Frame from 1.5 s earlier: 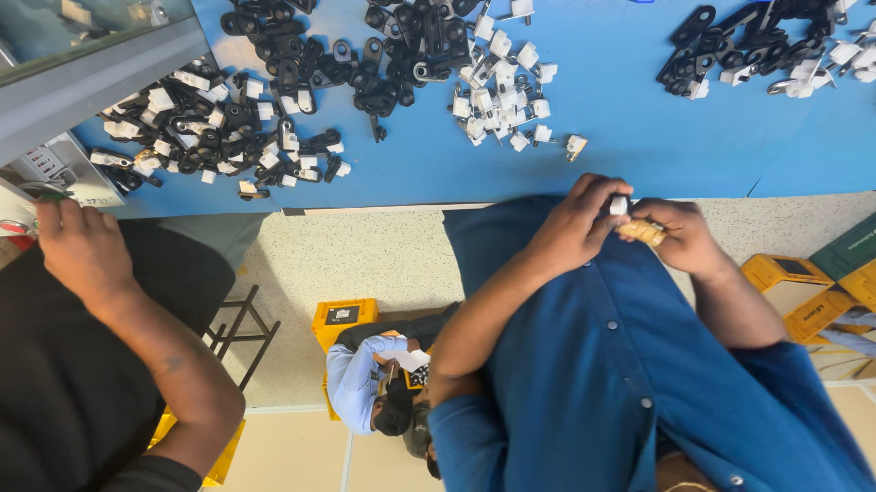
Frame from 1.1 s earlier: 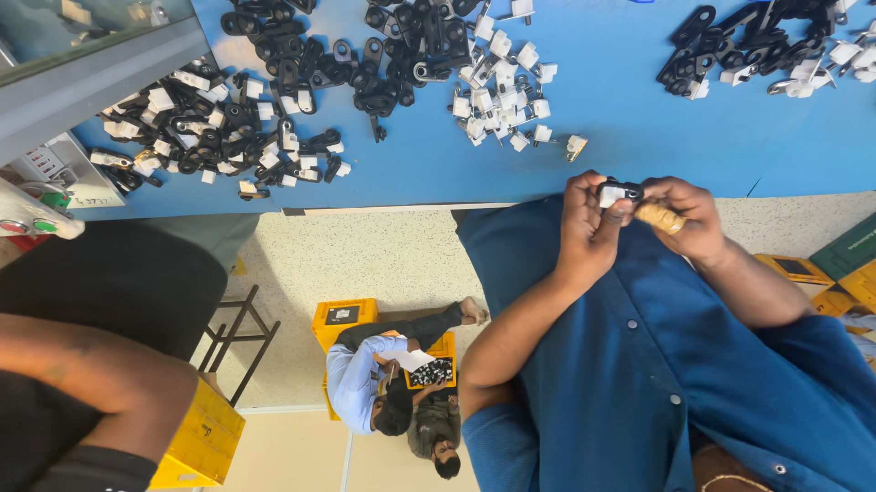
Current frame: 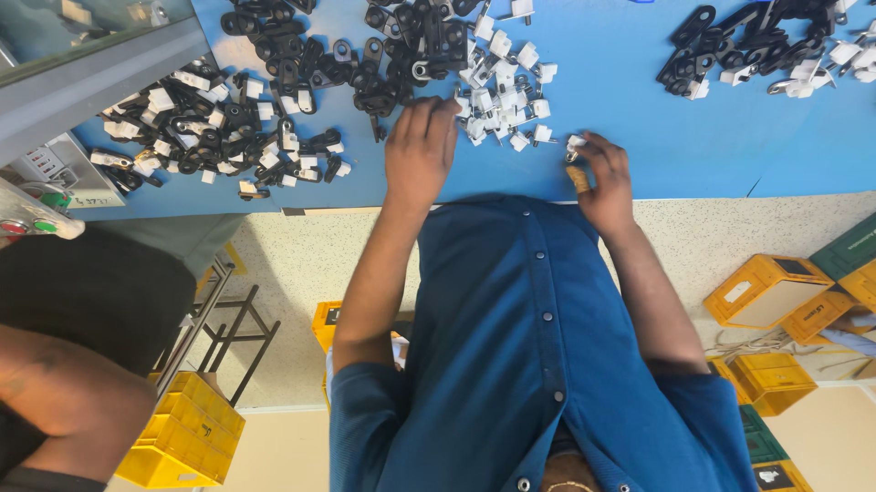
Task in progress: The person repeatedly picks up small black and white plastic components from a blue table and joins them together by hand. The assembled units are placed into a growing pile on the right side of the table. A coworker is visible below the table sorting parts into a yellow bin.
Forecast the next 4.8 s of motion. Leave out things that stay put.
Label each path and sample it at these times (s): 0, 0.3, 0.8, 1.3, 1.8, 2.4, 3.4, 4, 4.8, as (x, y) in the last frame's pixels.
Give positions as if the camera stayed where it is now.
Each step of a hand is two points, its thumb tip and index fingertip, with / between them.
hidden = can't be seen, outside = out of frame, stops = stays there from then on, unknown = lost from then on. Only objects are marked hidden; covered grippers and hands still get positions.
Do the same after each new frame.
white plastic block with metal pin: (575, 144) (564, 152) (646, 168) (652, 159) (576, 208) (592, 167) (628, 214) (622, 213) (563, 219)
black plastic link: hidden hidden (550, 220) (565, 206) (555, 174) (486, 181) (622, 200) (610, 207) (574, 219)
black plastic link: hidden hidden hidden hidden (590, 181) (593, 135) (615, 138) stops
left hand: (451, 120)/(453, 104) (438, 91)/(442, 65) (538, 228)/(541, 214) (549, 211)/(549, 193) (555, 180)/(554, 164) (479, 177)/(475, 161) (622, 200)/(621, 191) (613, 217)/(627, 186) (568, 231)/(567, 203)
right hand: (571, 170)/(577, 149) (557, 174)/(570, 160) (629, 174)/(641, 164) (654, 169)/(654, 149) (583, 215)/(583, 204) (586, 181)/(595, 167) (646, 226)/(637, 205) (642, 222)/(640, 211) (589, 248)/(579, 231)

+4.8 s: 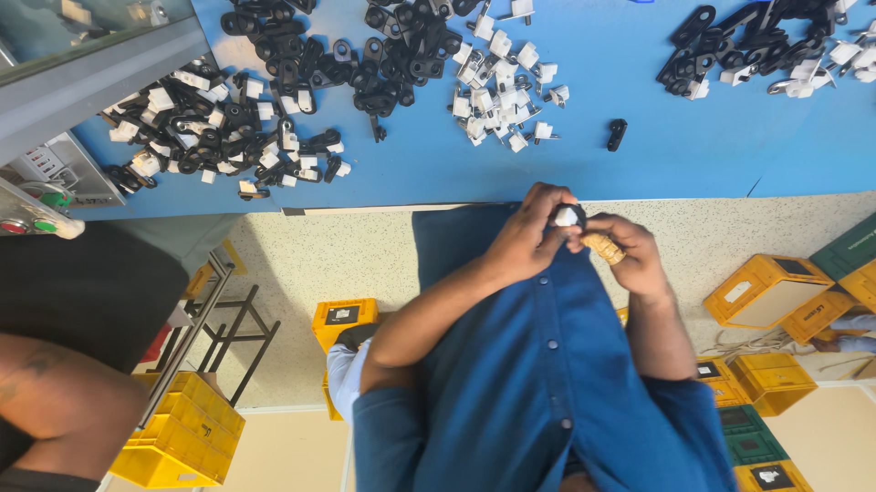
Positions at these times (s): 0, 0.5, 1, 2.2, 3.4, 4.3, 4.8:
white plastic block with metal pin: (565, 216) (618, 197) hidden hidden hidden hidden hidden
black plastic link: (576, 216) (633, 189) hidden hidden hidden hidden hidden
black plastic link: hidden hidden hidden (535, 235) (611, 221) (570, 184) (579, 203)
white plastic block with metal pin: hidden hidden hidden hidden (605, 235) (572, 194) (580, 216)
left hand: (571, 228)/(569, 199) (636, 203)/(617, 182) (533, 190)/(534, 175) (531, 235)/(527, 219) (602, 218)/(596, 204) (557, 191)/(565, 172) (583, 235)/(582, 199)
right hand: (591, 245)/(582, 228) (647, 207)/(646, 194) (652, 146)/(641, 119) (654, 159)/(669, 141) (611, 237)/(615, 228) (580, 192)/(585, 189) (600, 226)/(598, 201)

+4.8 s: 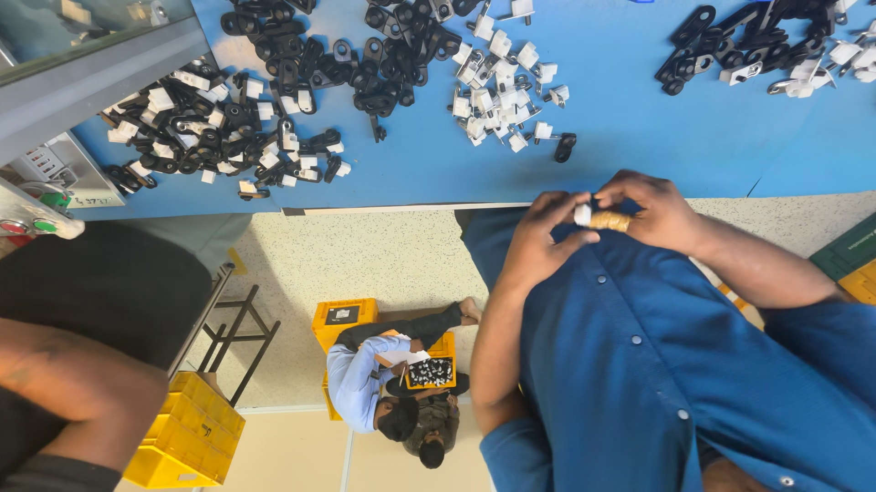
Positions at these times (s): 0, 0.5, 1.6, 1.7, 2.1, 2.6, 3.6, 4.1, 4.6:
black plastic link: (564, 146) (564, 146) (564, 146) (564, 146) (564, 146) (522, 185) (453, 248) (483, 219) (555, 197)
black plastic link: (582, 202) (608, 210) (529, 221) (563, 235) hidden hidden hidden hidden hidden
white plastic block with metal pin: (583, 215) (600, 219) (514, 230) (554, 249) hidden hidden hidden hidden hidden
white plastic block with metal pin: (558, 94) (558, 94) (558, 94) (558, 94) (558, 94) (558, 94) (567, 115) (550, 135) (562, 208)
left hand: (586, 233)/(586, 198) (605, 231)/(608, 200) (529, 239)/(517, 212) (545, 267)/(536, 234) (547, 226)/(537, 210) (577, 132)/(571, 100) (449, 247)/(448, 231) (488, 215)/(483, 204) (550, 194)/(549, 188)
right hand: (603, 225)/(600, 200) (631, 230)/(616, 218) (540, 249)/(539, 229) (590, 244)/(572, 228) (657, 100)/(670, 86) (571, 170)/(568, 147) (561, 120)/(587, 110) (556, 153)/(550, 133) (589, 220)/(574, 199)

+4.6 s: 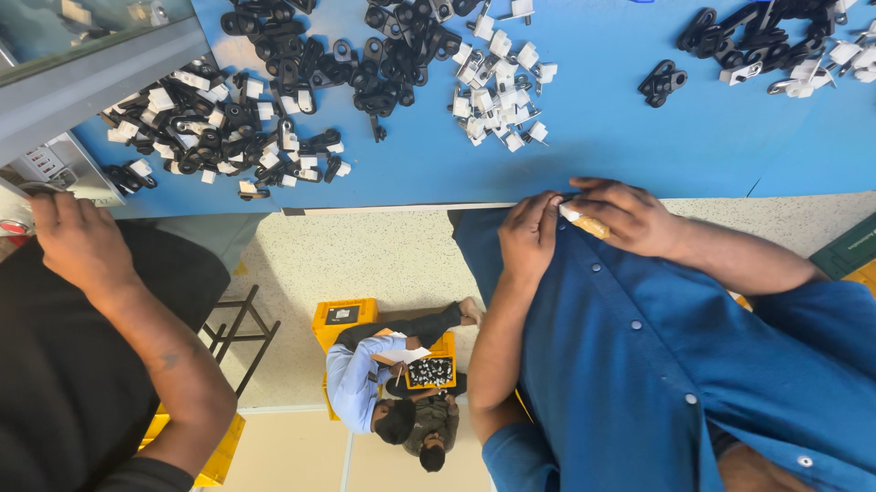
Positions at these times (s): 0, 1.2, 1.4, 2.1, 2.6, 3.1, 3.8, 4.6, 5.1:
black plastic link: (560, 200) (549, 221) (551, 216) hidden hidden hidden hidden hidden hidden
white plastic block with metal pin: (567, 210) (539, 229) (538, 220) (709, 95) hidden hidden hidden hidden hidden
white plastic block with metal pin: hidden hidden hidden hidden (545, 110) (582, 161) (549, 209) (543, 229) (510, 212)
black plastic link: hidden hidden hidden hidden hidden (472, 186) (500, 204) (531, 225) (524, 210)
left hand: (554, 197)/(553, 190) (532, 243)/(551, 216) (539, 229)/(544, 201) (581, 237)/(568, 209) (452, 81)/(433, 61) (466, 197)/(486, 180) (539, 197)/(545, 188) (539, 240)/(561, 212) (524, 221)/(514, 194)
right hand: (593, 222)/(578, 201) (555, 252)/(548, 240) (559, 248)/(553, 234) (698, 119)/(684, 108) (536, 120)/(547, 99) (584, 171)/(584, 152) (556, 223)/(557, 205) (560, 245)/(552, 240) (547, 242)/(537, 220)

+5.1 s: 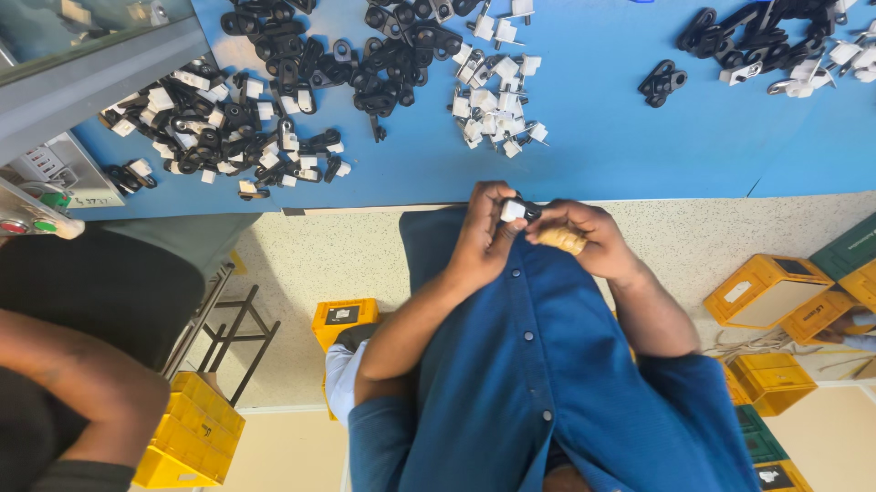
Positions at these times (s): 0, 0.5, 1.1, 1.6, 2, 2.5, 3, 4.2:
white plastic block with metal pin: (512, 210) (549, 224) hidden hidden hidden hidden hidden hidden
black plastic link: (526, 209) (560, 219) hidden hidden hidden hidden hidden hidden
white plastic block with metal pin: (538, 131) (538, 131) (538, 131) (532, 154) (542, 164) (503, 222) (470, 208) (546, 197)
black plastic link: hidden hidden hidden (414, 117) (413, 179) (498, 205) hidden (542, 189)
black plastic link: hidden hidden hidden (458, 123) (439, 170) stops
left hand: (525, 220)/(515, 192) (558, 234)/(547, 207) (447, 91)/(438, 66) (443, 115)/(411, 103) (434, 169)/(421, 161) (493, 208)/(488, 196) (459, 195)/(463, 187) (550, 211)/(551, 180)
right hand: (549, 241)/(538, 219) (605, 236)/(575, 222) (585, 161)/(567, 139) (526, 161)/(536, 147) (557, 185)/(543, 157) (534, 232)/(506, 214) (489, 223)/(476, 199) (582, 210)/(560, 204)

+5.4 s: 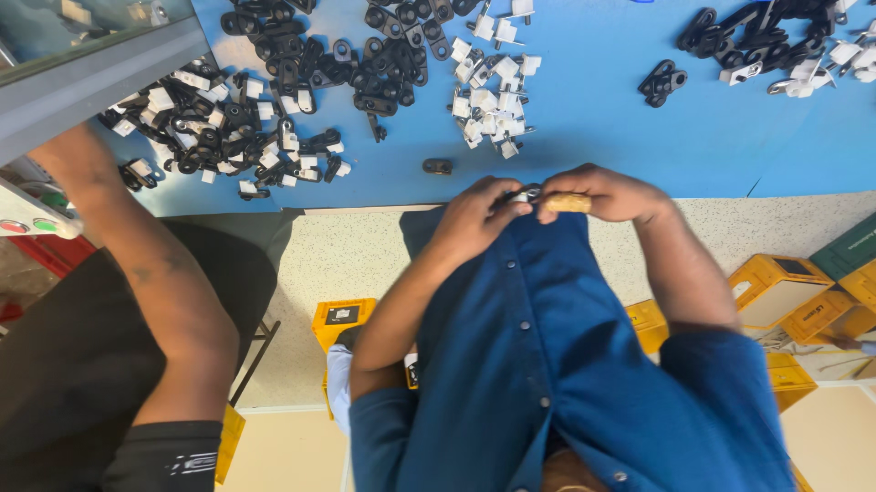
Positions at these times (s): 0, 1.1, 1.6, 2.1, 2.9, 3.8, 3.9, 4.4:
black plastic link: (437, 167) (446, 168) (460, 233) (486, 240) (494, 207) (527, 206) (544, 213) (540, 212)
white plastic block with metal pin: hidden hidden (537, 147) (555, 154) (490, 223) (543, 207) (552, 217) (539, 222)
left hand: (528, 210)/(519, 190) (456, 174)/(446, 152) (462, 234)/(459, 219) (480, 238)/(480, 227) (483, 208)/(483, 199) (544, 217)/(544, 182) (549, 229)/(555, 191) (540, 236)/(549, 208)
right hand: (562, 207)/(543, 208) (540, 158)/(528, 136) (535, 159)/(538, 139) (566, 184)/(546, 167) (513, 241)/(496, 217) (561, 221)/(551, 202) (568, 223)/(568, 204) (570, 238)/(550, 234)

